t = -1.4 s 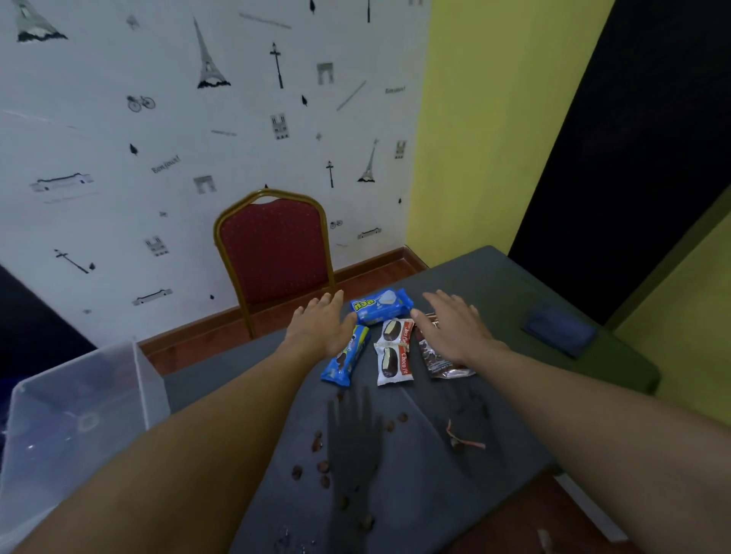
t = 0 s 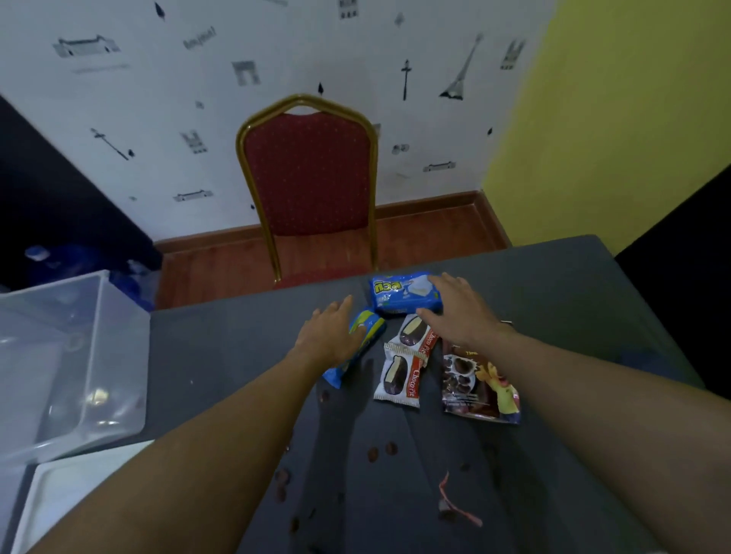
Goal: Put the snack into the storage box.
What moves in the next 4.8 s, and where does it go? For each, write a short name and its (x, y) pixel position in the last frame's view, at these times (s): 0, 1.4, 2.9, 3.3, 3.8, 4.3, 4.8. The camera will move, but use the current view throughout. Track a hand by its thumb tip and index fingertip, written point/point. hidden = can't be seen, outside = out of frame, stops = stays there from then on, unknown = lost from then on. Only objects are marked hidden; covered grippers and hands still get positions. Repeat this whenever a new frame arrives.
wide blue snack pack: (405, 294) (381, 289) (58, 302) (43, 325) (74, 345) (94, 338) (94, 338)
blue and yellow Oreo pack: (355, 346) (335, 325) outside outside outside outside outside
left hand: (365, 325)/(346, 294) (335, 342)/(323, 306) outside outside outside outside (10, 380)/outside
right hand: (418, 308)/(432, 274) (386, 309)/(390, 273) (65, 320)/(59, 272) (53, 334)/(42, 305) (89, 359)/(77, 327) (47, 318)/(53, 283) (78, 306)/(74, 267)

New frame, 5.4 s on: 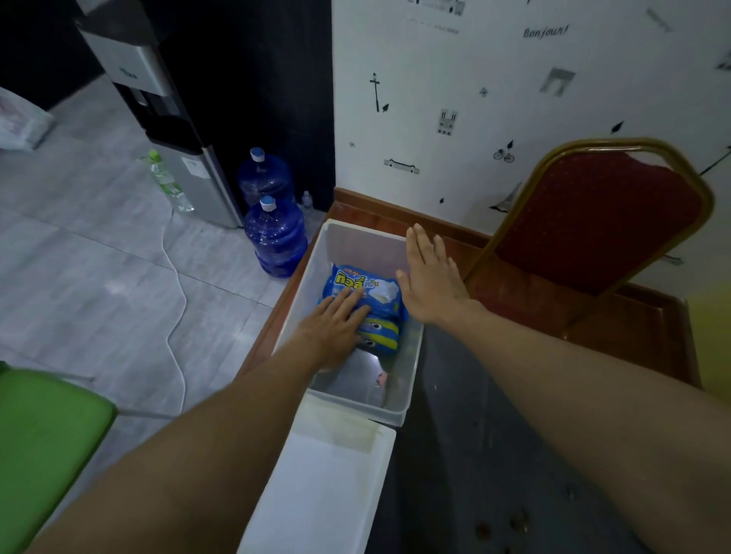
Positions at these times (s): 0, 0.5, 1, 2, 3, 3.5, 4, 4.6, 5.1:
Choco Pie packet: (666, 536) (666, 536) (666, 536) (666, 536) (673, 526) (640, 503) (588, 422) (409, 320) (350, 349)
Choco Pie packet: outside outside outside outside outside outside outside (546, 338) (431, 292)
left hand: (360, 336)/(369, 299) (355, 334)/(367, 293) (385, 295)/(381, 255) (719, 443)/(704, 382) (708, 553)/(678, 491) (669, 526)/(643, 485) (618, 437)/(586, 396) (426, 325)/(404, 282) (354, 353)/(337, 308)
right hand: (398, 271)/(412, 230) (398, 269)/(413, 229) (462, 278)/(479, 244) outside (707, 504)/outside (715, 517)/outside (691, 447)/(691, 430) (521, 326)/(522, 313) (418, 284)/(422, 274)

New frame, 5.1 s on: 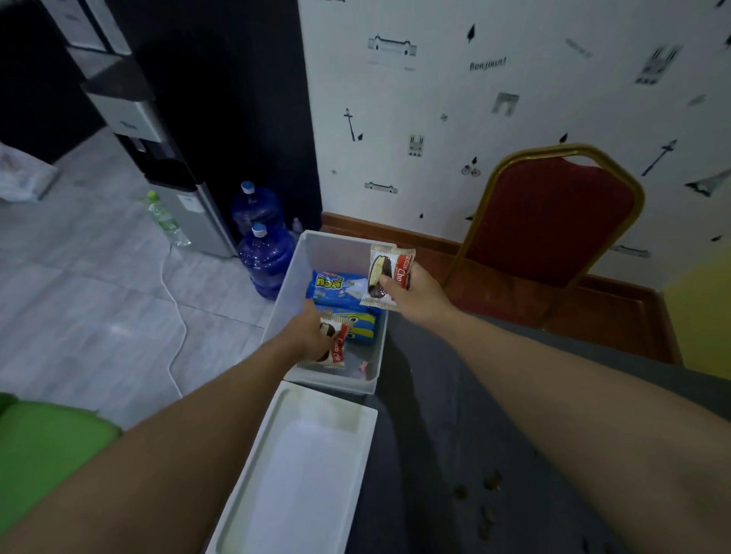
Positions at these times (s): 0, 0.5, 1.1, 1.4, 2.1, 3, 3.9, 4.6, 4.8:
Choco Pie packet: (331, 340) (325, 354) (321, 360) (315, 352) stops
Choco Pie packet: (388, 276) (377, 273) (375, 275) (373, 279) (347, 324) (349, 364) (354, 359) stops
left hand: (333, 340)/(317, 304) (316, 360)/(314, 320) (323, 357)/(327, 346) (319, 327)/(320, 310) (291, 307)/(284, 263) (293, 311)/(285, 265) (388, 306)/(381, 268) (584, 371)/(573, 326) (630, 402)/(616, 355)
right hand: (382, 275)/(386, 268) (371, 275)/(379, 267) (370, 276)/(377, 267) (367, 277)/(375, 272) (343, 328)/(335, 296) (355, 360)/(344, 349) (447, 308)/(464, 274) (656, 379)/(674, 350) (706, 415)/(725, 387)

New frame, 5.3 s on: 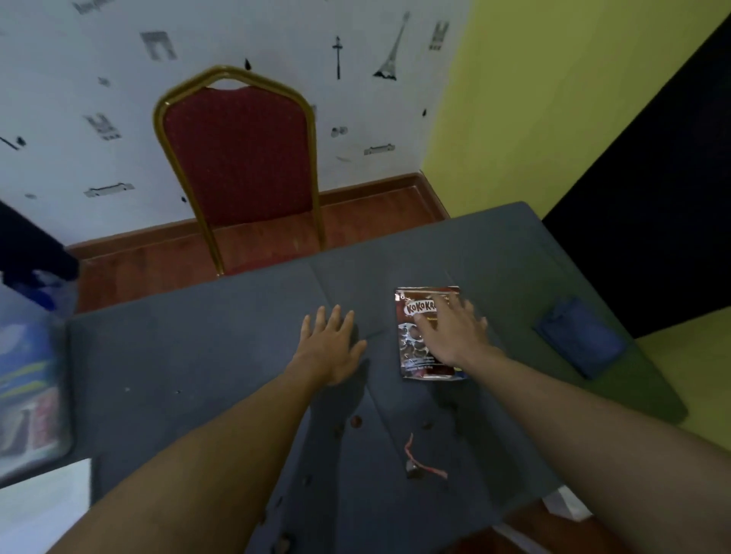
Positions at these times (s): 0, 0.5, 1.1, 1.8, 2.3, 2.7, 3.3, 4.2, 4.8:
brown Koko Krunch pouch: (429, 332) (430, 333) (412, 325) (292, 283) (112, 280) outside outside outside outside
left hand: (364, 338)/(349, 307) (373, 370)/(355, 328) (352, 369)/(352, 324) (188, 321)/(174, 280) outside outside outside outside outside
right hand: (416, 313)/(433, 296) (418, 350)/(450, 310) (402, 350)/(417, 294) (275, 317)/(296, 241) (83, 325)/(102, 232) outside outside outside outside

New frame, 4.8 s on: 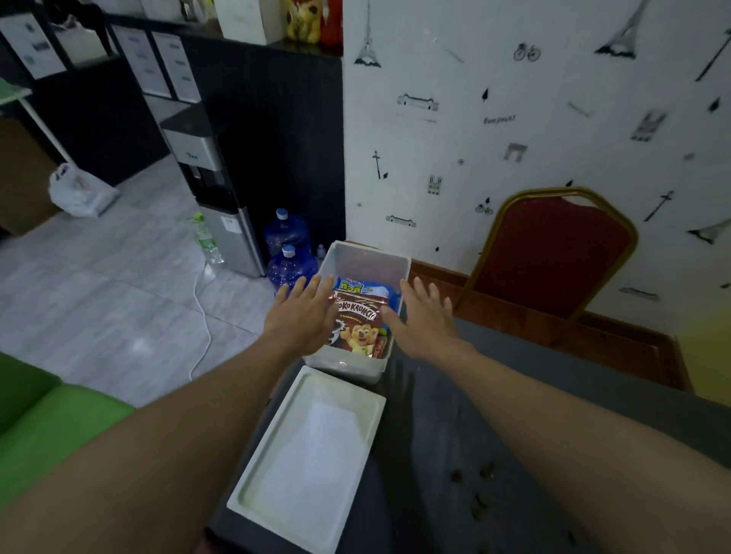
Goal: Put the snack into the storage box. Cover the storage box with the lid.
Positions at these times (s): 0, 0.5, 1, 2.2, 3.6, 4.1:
white box lid: (312, 455) (312, 455) (312, 455) (320, 421) (356, 312) (360, 308)
left hand: (338, 302)/(329, 273) (350, 340)/(343, 305) (303, 400)/(312, 374) (262, 424)/(261, 397) (313, 299)/(311, 289) (317, 293)/(312, 279)
right hand: (383, 305)/(404, 277) (396, 339)/(417, 305) (375, 396)/(395, 377) (339, 455)/(343, 447) (396, 302)/(398, 314) (398, 291)/(403, 293)

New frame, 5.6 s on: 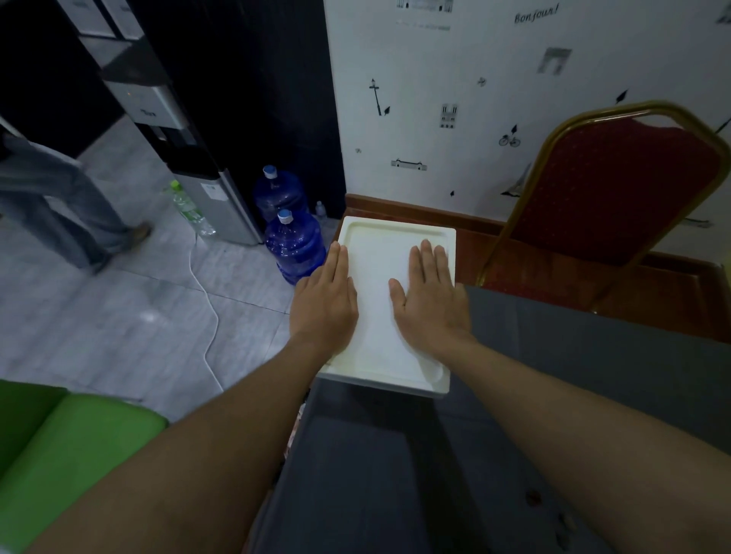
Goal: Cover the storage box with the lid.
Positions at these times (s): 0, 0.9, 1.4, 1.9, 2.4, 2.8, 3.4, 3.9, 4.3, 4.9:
left hand: (353, 276)/(341, 243) (356, 268)/(343, 245) (360, 262)/(346, 231) (362, 262)/(345, 229) (363, 267)/(346, 233) (362, 289)/(346, 252) (363, 260)/(348, 229) (365, 260)/(349, 229) (365, 259)/(349, 228) (358, 317)/(343, 278)
right hand: (393, 278)/(421, 245) (393, 302)/(423, 268) (392, 267)/(418, 231) (394, 261)/(422, 226) (392, 277)/(422, 242) (395, 287)/(424, 253) (389, 303)/(423, 268) (384, 265)/(421, 226) (387, 300)/(424, 262) (393, 311)/(419, 272)

